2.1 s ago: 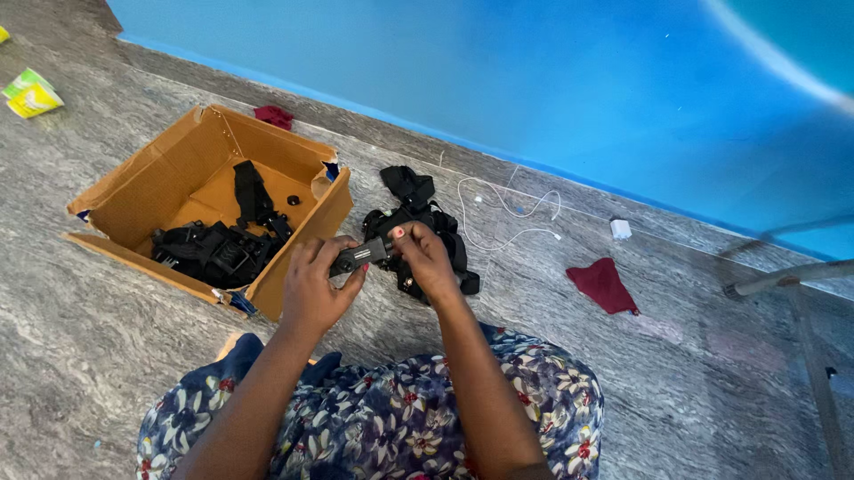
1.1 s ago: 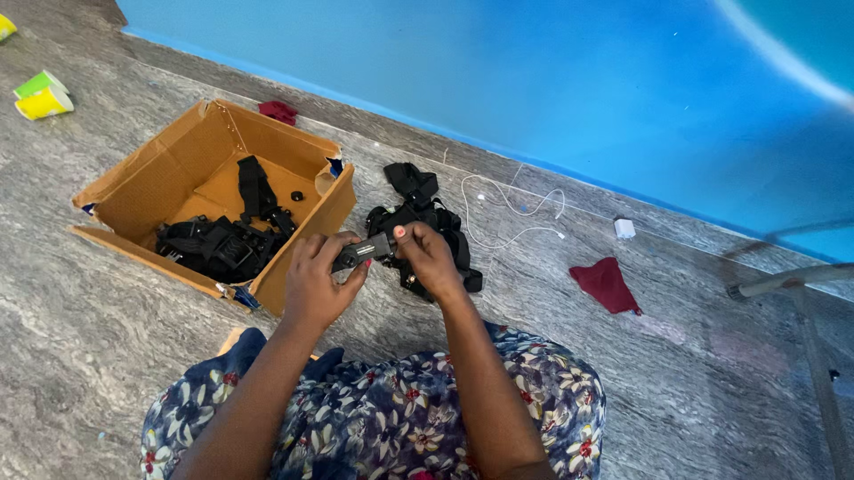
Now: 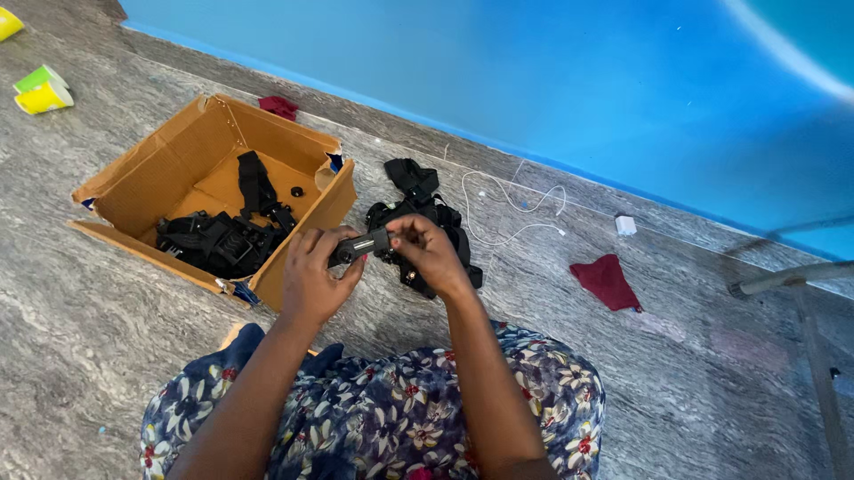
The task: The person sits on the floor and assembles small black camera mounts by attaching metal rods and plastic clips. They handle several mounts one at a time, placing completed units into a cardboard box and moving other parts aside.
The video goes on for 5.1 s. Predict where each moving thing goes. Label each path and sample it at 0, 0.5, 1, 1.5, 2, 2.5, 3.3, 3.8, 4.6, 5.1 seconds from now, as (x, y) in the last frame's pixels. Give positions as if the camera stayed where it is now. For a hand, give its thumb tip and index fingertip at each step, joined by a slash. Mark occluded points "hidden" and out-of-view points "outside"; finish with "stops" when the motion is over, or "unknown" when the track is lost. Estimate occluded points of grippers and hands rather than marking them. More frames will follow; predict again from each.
right hand: (393, 241)/(391, 233) (396, 237)/(392, 231) (397, 238)/(394, 228) (396, 229)/(392, 232) (401, 235)/(399, 226) (403, 235)/(401, 228) (407, 222)/(405, 240) (406, 223)/(400, 229) (406, 242)/(400, 229) (407, 239)/(402, 228)

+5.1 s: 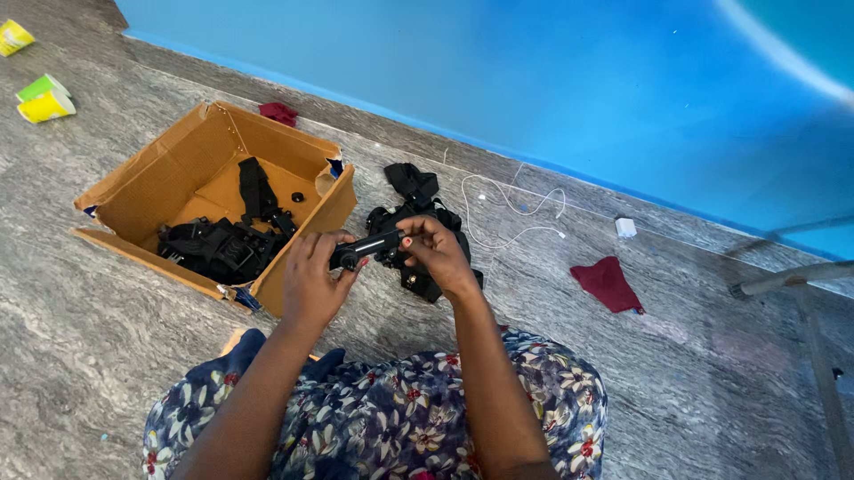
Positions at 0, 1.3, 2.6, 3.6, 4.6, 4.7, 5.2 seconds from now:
black plastic clamp mount: (355, 249) (355, 249) (357, 250) (355, 246) (318, 253) stops
black clamp slider with metal rod: (390, 240) (391, 239) (395, 238) (393, 234) (400, 267) (400, 284) (387, 298)
left hand: (363, 266)/(346, 243) (365, 261)/(348, 242) (366, 261)/(350, 241) (361, 258)/(345, 238) (325, 238)/(315, 236) (318, 245)/(311, 240) (289, 232)/(316, 234)
right hand: (406, 239)/(401, 228) (415, 221)/(404, 234) (414, 220)/(412, 233) (416, 223)/(412, 221) (413, 244)/(410, 245) (401, 262)/(400, 263) (395, 282)/(388, 277)

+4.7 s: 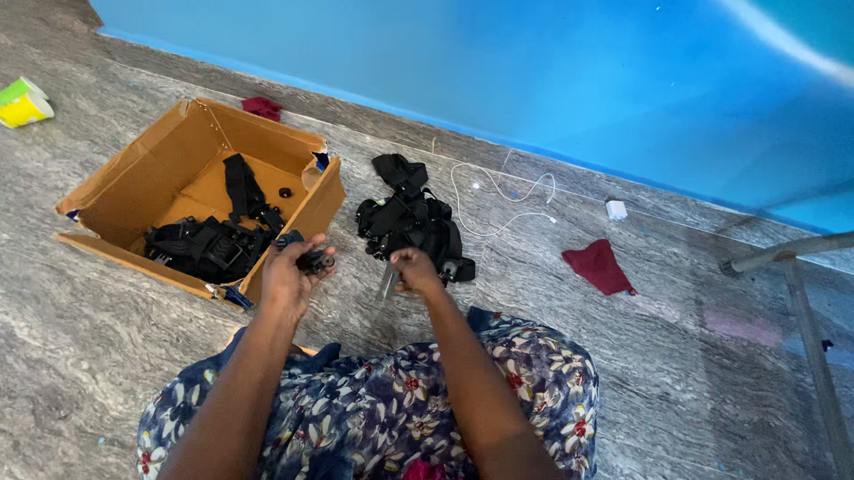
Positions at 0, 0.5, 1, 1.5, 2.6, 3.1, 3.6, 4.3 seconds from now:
black plastic clamp mount: (306, 253) (307, 251) (313, 248) (322, 248) (355, 252) (362, 254) (369, 261) (364, 255)
black clamp slider with metal rod: (390, 279) (377, 294) (360, 292) stops
left hand: (304, 242)/(296, 238) (272, 230)/(302, 232) (311, 229)/(316, 224) (326, 237)/(322, 227) (368, 269)/(365, 238) (372, 271)/(367, 239) (374, 277)/(372, 252) (375, 271)/(366, 241)
right hand: (391, 256)/(390, 257) (386, 277)/(379, 272) (373, 236)/(373, 219) (351, 249)/(348, 216) (381, 223)/(367, 246) (382, 223)/(370, 257) (375, 237)/(367, 262) (385, 220)/(370, 251)

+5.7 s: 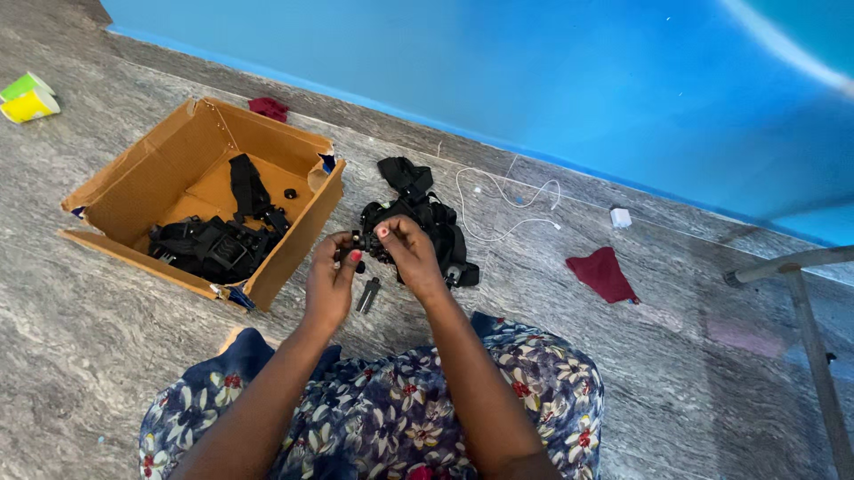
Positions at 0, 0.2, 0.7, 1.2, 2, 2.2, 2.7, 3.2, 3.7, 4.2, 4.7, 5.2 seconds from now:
left hand: (357, 253)/(350, 240) (360, 255)/(353, 240) (353, 248)/(356, 243) (360, 249)/(356, 242) (356, 251)/(352, 243) (348, 248)/(351, 245) (341, 246)/(353, 246) (352, 249)/(353, 241) (366, 255)/(358, 238) (354, 248)/(354, 245) stops
right hand: (382, 230)/(379, 233) (379, 236)/(377, 252) (377, 240)/(378, 233) (369, 254)/(372, 235) (372, 255)/(375, 237) (376, 254)/(380, 236) (372, 250)/(374, 230) (367, 255)/(371, 233) (380, 233)/(376, 254) (371, 253)/(373, 237) (391, 228)/(376, 236) (397, 225)/(378, 235)

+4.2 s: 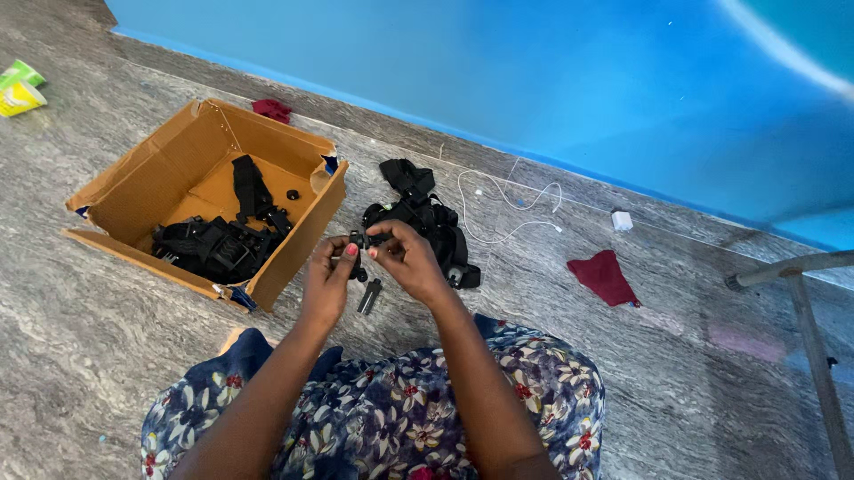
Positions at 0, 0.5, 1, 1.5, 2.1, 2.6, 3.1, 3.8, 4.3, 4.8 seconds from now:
black plastic clamp mount: (355, 252) (357, 256) (357, 254) (357, 254) (360, 255) (363, 256) (367, 257) (386, 233) (373, 242) (360, 237)
left hand: (354, 248)/(354, 245) (360, 252)/(358, 245) (359, 249)/(357, 242) (362, 252)/(357, 245) (362, 252)/(359, 244) (374, 259)/(365, 244) (374, 263)/(367, 242) (349, 241)/(353, 232) (369, 256)/(361, 228) (363, 248)/(352, 224)
right hand: (372, 253)/(373, 237) (392, 228)/(377, 235) (398, 225)/(379, 235) (383, 232)/(373, 233) (387, 232)/(379, 238) (386, 232)/(386, 244) (389, 235)/(381, 259) (413, 220)/(392, 246) (402, 224)/(383, 249) (385, 233)/(376, 222)

